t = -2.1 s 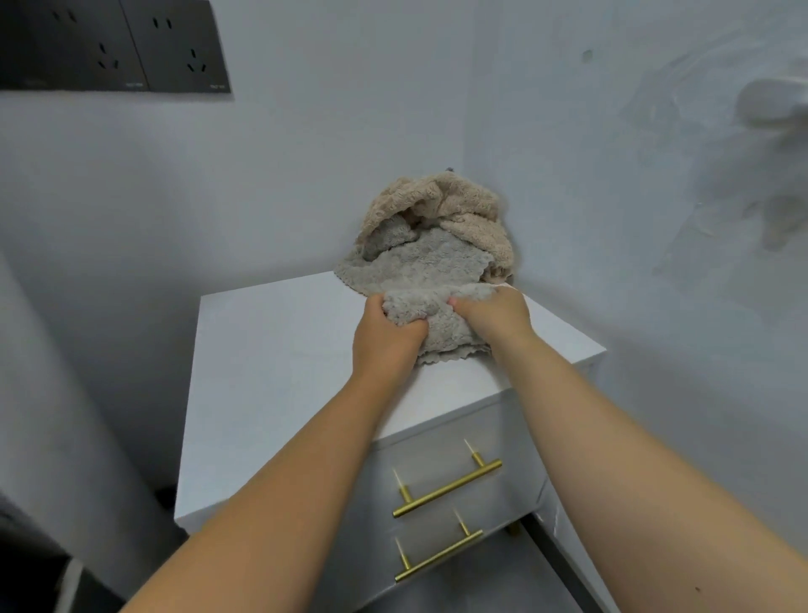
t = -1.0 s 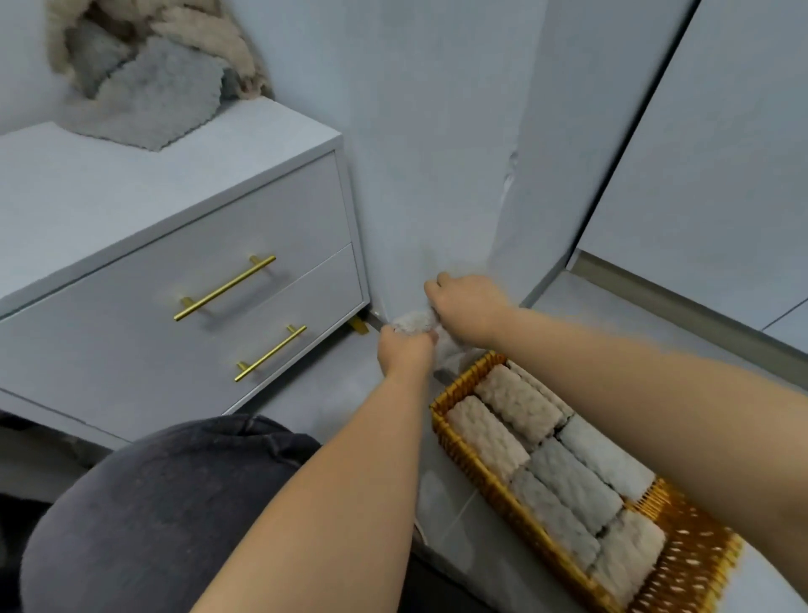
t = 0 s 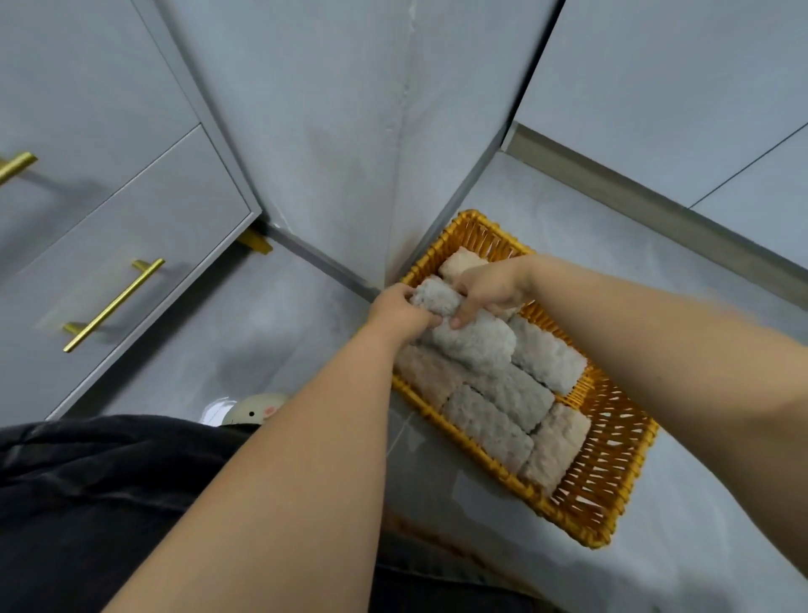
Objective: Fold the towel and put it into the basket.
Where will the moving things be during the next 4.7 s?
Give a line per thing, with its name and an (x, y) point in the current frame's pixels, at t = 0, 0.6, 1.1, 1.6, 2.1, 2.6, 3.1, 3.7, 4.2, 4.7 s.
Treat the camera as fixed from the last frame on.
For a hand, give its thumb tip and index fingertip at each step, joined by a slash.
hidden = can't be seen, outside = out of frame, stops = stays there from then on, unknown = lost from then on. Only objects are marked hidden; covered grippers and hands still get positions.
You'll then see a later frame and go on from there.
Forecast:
rolled gray towel: (465, 326) (498, 414) (492, 426) (496, 424) (484, 426) (484, 426) hidden hidden hidden hidden
left hand: (442, 317)/(421, 295) (433, 394)/(434, 379) (436, 407)/(428, 380) (436, 407)/(412, 387) (355, 315)/(354, 305) (80, 117)/(92, 112) outside outside outside outside
right hand: (450, 330)/(438, 321) (487, 413)/(486, 392) (470, 413)/(488, 385) (474, 407)/(493, 402) (404, 318)/(422, 326) (219, 142)/(221, 159) outside outside outside outside

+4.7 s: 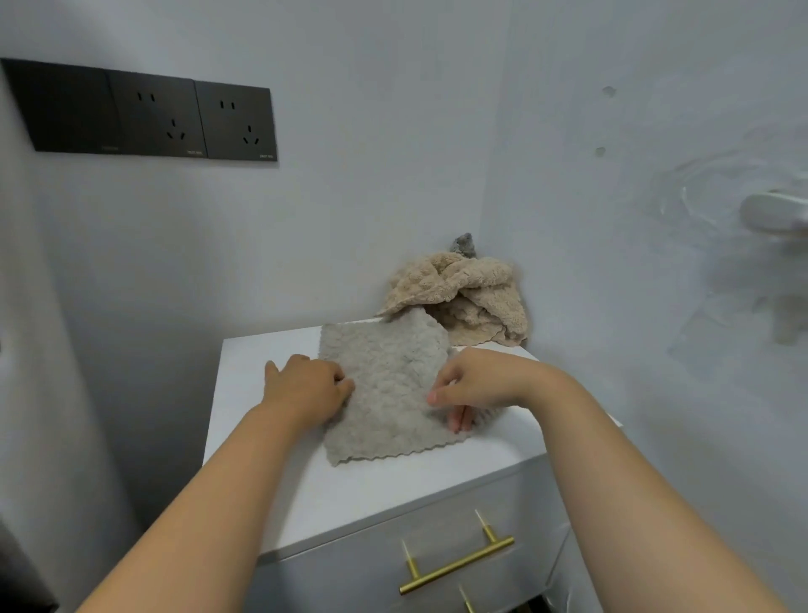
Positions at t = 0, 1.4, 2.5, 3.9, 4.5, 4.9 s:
gray textured towel: (389, 386) (395, 439) (398, 427) (429, 404) (429, 441) (427, 419)
left hand: (346, 372)/(341, 385) (395, 401)/(385, 370) (420, 556)/(453, 436) (335, 424)/(346, 421) (335, 429)/(340, 439) (331, 381)/(334, 392)
right hand: (426, 391)/(431, 402) (456, 380)/(461, 381) (533, 468)/(539, 458) (560, 409)/(565, 428) (561, 410)/(553, 424) (546, 368)/(536, 377)

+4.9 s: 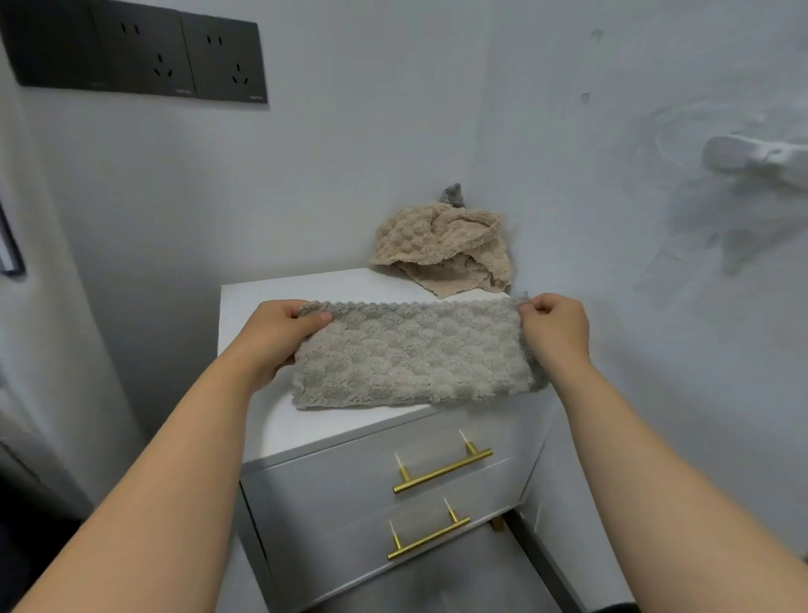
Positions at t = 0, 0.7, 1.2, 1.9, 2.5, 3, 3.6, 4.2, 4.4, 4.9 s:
gray textured towel: (417, 353) (408, 356) (415, 352) (408, 352) (407, 393) (421, 403) (422, 391) (422, 380) (421, 383) (419, 376)
left hand: (330, 315)/(332, 324) (330, 314)/(322, 293) (407, 339)/(393, 312) (385, 331)/(367, 330) (376, 341)/(358, 341) (408, 350)/(396, 319) (401, 319)/(378, 290) (390, 309)/(360, 274) (378, 311)/(358, 272) (367, 306)/(362, 264)
right hand: (525, 304)/(516, 312) (498, 312)/(500, 321) (480, 322)/(481, 334) (475, 334)/(482, 348) (461, 354)/(455, 331) (457, 337)/(463, 307) (441, 312)/(444, 287) (445, 305)/(445, 266) (440, 306)/(439, 271) (442, 286)/(430, 290)

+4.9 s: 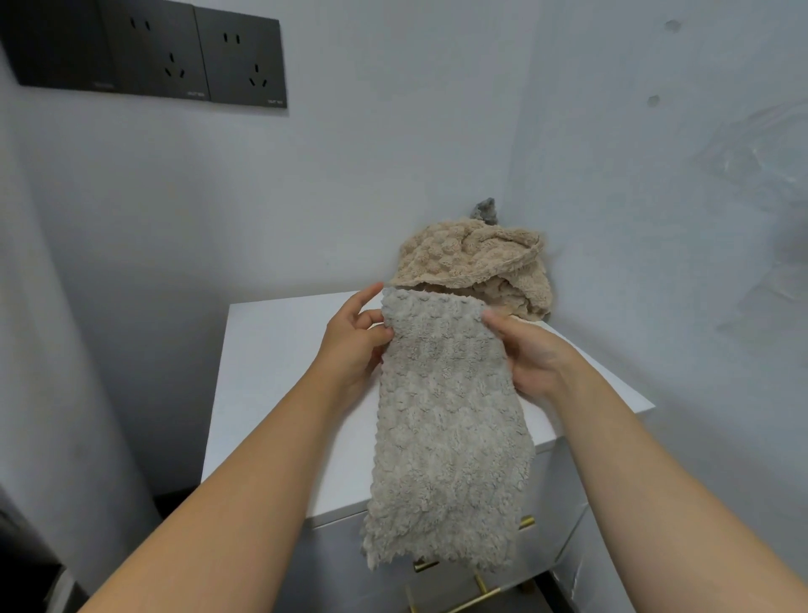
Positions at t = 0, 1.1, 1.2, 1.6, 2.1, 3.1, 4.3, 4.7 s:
gray textured towel: (447, 422) (452, 424) (453, 423) (455, 428) (453, 428) (452, 445) (435, 402) (437, 409)
left hand: (389, 337)/(385, 288) (402, 329)/(398, 332) (399, 331)/(393, 337) (398, 334)/(395, 331) (407, 339)/(406, 325) (435, 379)/(425, 355) (383, 351)/(376, 340) (365, 347)/(377, 344)
right hand: (477, 316)/(462, 320) (471, 337)/(475, 341) (474, 336)/(472, 337) (481, 347)/(470, 325) (487, 339)/(483, 330) (475, 350)/(475, 353) (460, 349)/(465, 330) (474, 366)/(476, 348)

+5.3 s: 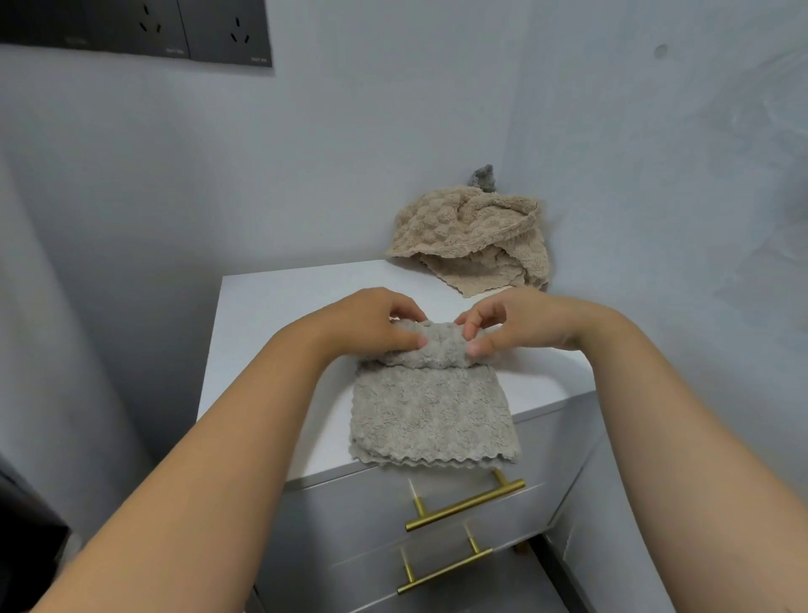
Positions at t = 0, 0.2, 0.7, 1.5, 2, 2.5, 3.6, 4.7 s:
gray textured towel: (432, 392) (432, 393) (432, 391) (435, 366) (436, 358) (439, 358) (438, 336) (448, 365)
left hand: (427, 337)/(429, 319) (430, 354)/(425, 327) (426, 331)/(416, 294) (407, 304)/(415, 302) (396, 319)/(391, 298) (397, 337)/(386, 320) (391, 334)/(392, 311) (434, 366)/(427, 333)
right hand: (460, 357)/(464, 347) (456, 348)/(465, 353) (453, 348)/(445, 323) (446, 326)/(441, 298) (456, 305)/(457, 322) (467, 340)/(469, 322) (476, 337)/(468, 302) (479, 362)/(466, 344)

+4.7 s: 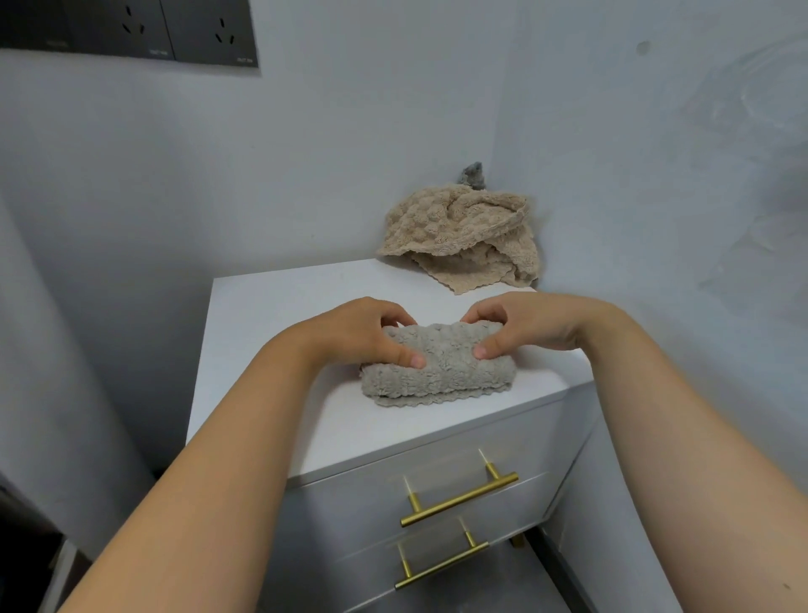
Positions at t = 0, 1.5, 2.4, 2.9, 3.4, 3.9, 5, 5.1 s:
gray textured towel: (439, 361) (545, 349) outside outside outside outside outside outside
left hand: (426, 363)/(418, 330) (506, 361)/(498, 329) outside/(616, 607) outside outside outside outside outside
right hand: (471, 358)/(457, 341) (564, 337)/(585, 297) outside outside outside outside outside outside

